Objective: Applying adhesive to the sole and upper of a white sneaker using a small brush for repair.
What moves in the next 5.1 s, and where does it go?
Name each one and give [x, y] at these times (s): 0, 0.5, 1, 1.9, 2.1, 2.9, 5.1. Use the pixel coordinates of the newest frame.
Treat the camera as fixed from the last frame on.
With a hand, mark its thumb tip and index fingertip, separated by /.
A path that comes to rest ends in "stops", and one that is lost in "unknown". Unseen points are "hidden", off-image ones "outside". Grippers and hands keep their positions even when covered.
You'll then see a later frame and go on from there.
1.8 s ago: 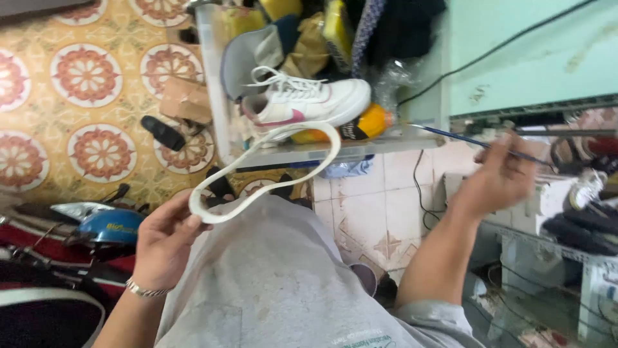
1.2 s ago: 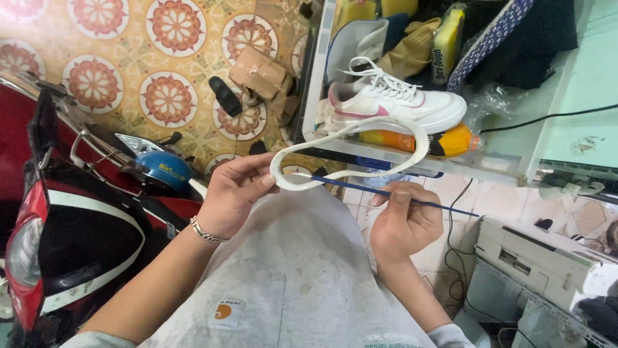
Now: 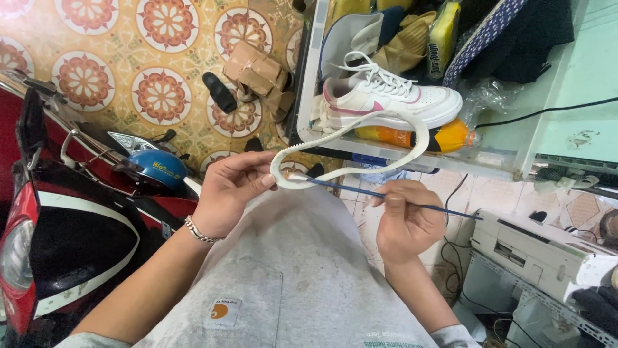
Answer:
white rubber sole rim: [350, 152] [347, 153] [345, 152] [343, 148] [344, 145] [340, 138] outside
white sneaker with pink swoosh: [390, 99] [390, 99] [390, 99] [390, 99] [390, 99] [390, 99] outside
thin blue paintbrush: [385, 196] [405, 202] [401, 230] [422, 219] [390, 229] [364, 233] hidden
left hand: [276, 179]/[276, 154] [274, 180]/[274, 155] [273, 176]/[272, 152] [268, 175]/[268, 150] [264, 167]/[264, 146] [260, 160]/[262, 140] outside
right hand: [395, 188]/[392, 197] [427, 194]/[420, 201] [412, 226]/[409, 226] [444, 222]/[443, 227] [396, 224]/[394, 227] [366, 222]/[367, 234] unknown

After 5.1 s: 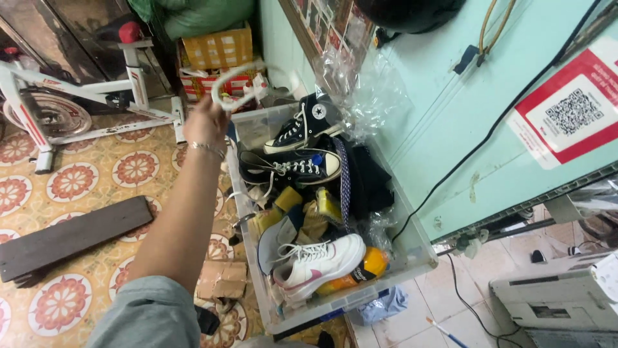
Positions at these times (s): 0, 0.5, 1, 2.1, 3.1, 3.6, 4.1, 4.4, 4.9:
white rubber sole rim: [238, 87] [246, 124] [248, 125] hidden hidden hidden hidden hidden hidden
white sneaker with pink swoosh: [256, 184] [263, 145] [267, 198] hidden hidden hidden hidden hidden hidden
thin blue paintbrush: hidden hidden outside [471, 263] [440, 243] [482, 259] [425, 313] [408, 325] [407, 342]
left hand: [216, 103]/[204, 96] [220, 152]/[214, 147] [247, 193]/[241, 189] [299, 296]/[299, 284] [310, 296]/[299, 289] [309, 289]/[305, 290] [310, 288]/[300, 288] [307, 287]/[297, 288] [309, 282]/[290, 305]

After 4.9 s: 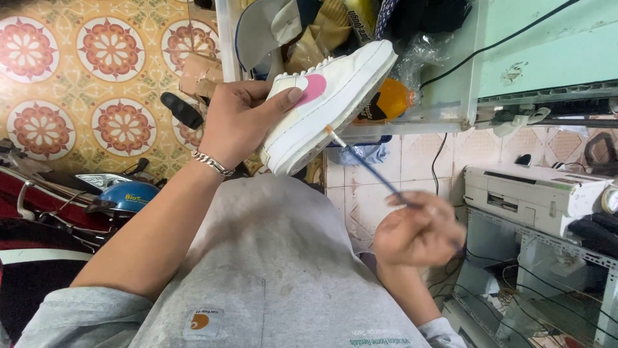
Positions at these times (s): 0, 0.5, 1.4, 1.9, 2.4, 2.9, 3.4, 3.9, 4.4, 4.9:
thin blue paintbrush: [396, 193] [408, 198] [385, 207] [417, 206] [396, 208] [386, 219] [525, 138] [462, 90] [495, 105] [524, 128]
left hand: [299, 90]/[266, 111] [300, 90]/[264, 123] [301, 95]/[272, 125] [304, 100]/[284, 123] [294, 104]/[285, 95] [293, 105]/[283, 97] [285, 110]/[280, 101] stops
right hand: [434, 212]/[435, 212] [433, 211]/[438, 215] [415, 223]/[424, 224] [436, 216]/[440, 214] [418, 215]/[424, 215] [452, 202]/[449, 206] [536, 131]/[552, 122] [437, 84]/[442, 80] [493, 96]/[494, 91] [544, 122]/[545, 120]

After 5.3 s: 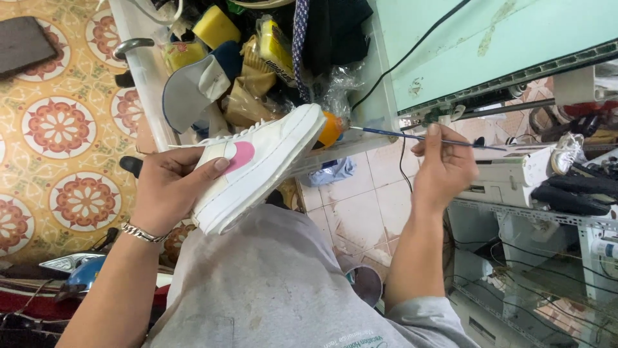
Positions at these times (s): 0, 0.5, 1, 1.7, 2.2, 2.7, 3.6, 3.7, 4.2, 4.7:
thin blue paintbrush: [425, 138] [406, 155] [399, 137] [378, 196] [368, 216] [364, 206] [398, 168] [405, 163] [407, 171] [405, 168]
left hand: [218, 164]/[214, 155] [219, 160]/[216, 154] [216, 162]/[214, 157] [215, 160]/[211, 154] [216, 160]/[213, 153] [222, 158]/[217, 149] [227, 157]/[205, 183] [228, 157]/[209, 182] [227, 158]/[219, 175] [219, 165]/[215, 154]
right hand: [433, 128]/[434, 128] [436, 152]/[435, 153] [423, 135]/[419, 136] [385, 198]/[387, 202] [383, 218]/[385, 220] [384, 211]/[386, 212] [425, 166]/[425, 170] [431, 156]/[434, 164] [434, 164]/[431, 169] [427, 159]/[429, 165]

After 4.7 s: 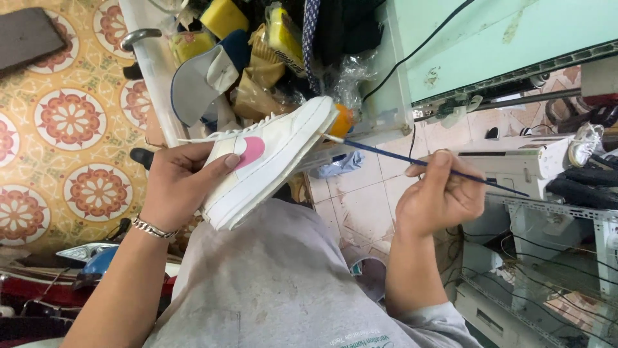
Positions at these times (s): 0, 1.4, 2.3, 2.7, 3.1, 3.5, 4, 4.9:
thin blue paintbrush: [421, 163] [391, 109] [445, 127] [437, 161] [281, 188] [282, 208] [282, 242] [307, 203]
left hand: [230, 160]/[226, 149] [230, 144]/[213, 136] [90, 200]/[90, 189] [88, 198]/[81, 230] [100, 197]/[111, 222] [86, 210]/[108, 219] [89, 214]/[109, 227] [97, 222]/[114, 237]
right hand: [444, 155]/[446, 160] [361, 112]/[361, 108] [452, 115]/[450, 119] [469, 151]/[453, 173] [321, 170]/[324, 178] [303, 186]/[302, 206] [305, 246]/[319, 233] [333, 184]/[332, 201]

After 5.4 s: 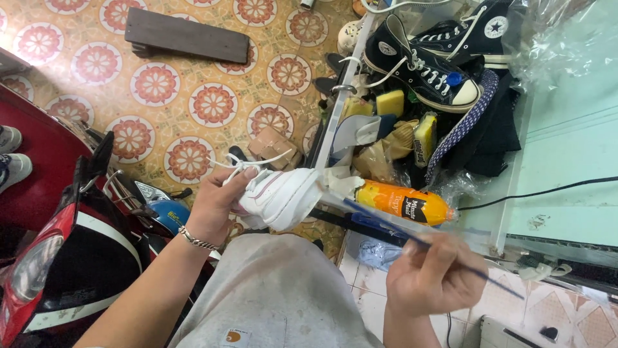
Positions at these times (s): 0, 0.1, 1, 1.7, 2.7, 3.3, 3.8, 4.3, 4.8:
thin blue paintbrush: [417, 241] [411, 250] [411, 221] [498, 246] [490, 220] [554, 261] [541, 278] [423, 265] [421, 247]
left hand: [255, 170]/[237, 194] [255, 170]/[236, 194] [249, 173]/[243, 187] [198, 168]/[202, 164] [185, 180]/[198, 165] [227, 150]/[235, 140] [281, 141]/[277, 139] [298, 140]/[302, 138] [290, 147]/[290, 140]
right hand: [449, 239]/[434, 250] [445, 251]/[437, 259] [442, 214]/[437, 216] [523, 248]/[511, 254] [467, 210]/[474, 205] [577, 256]/[571, 256] [565, 275]/[562, 284] [467, 266]/[473, 263] [457, 248]/[453, 251]

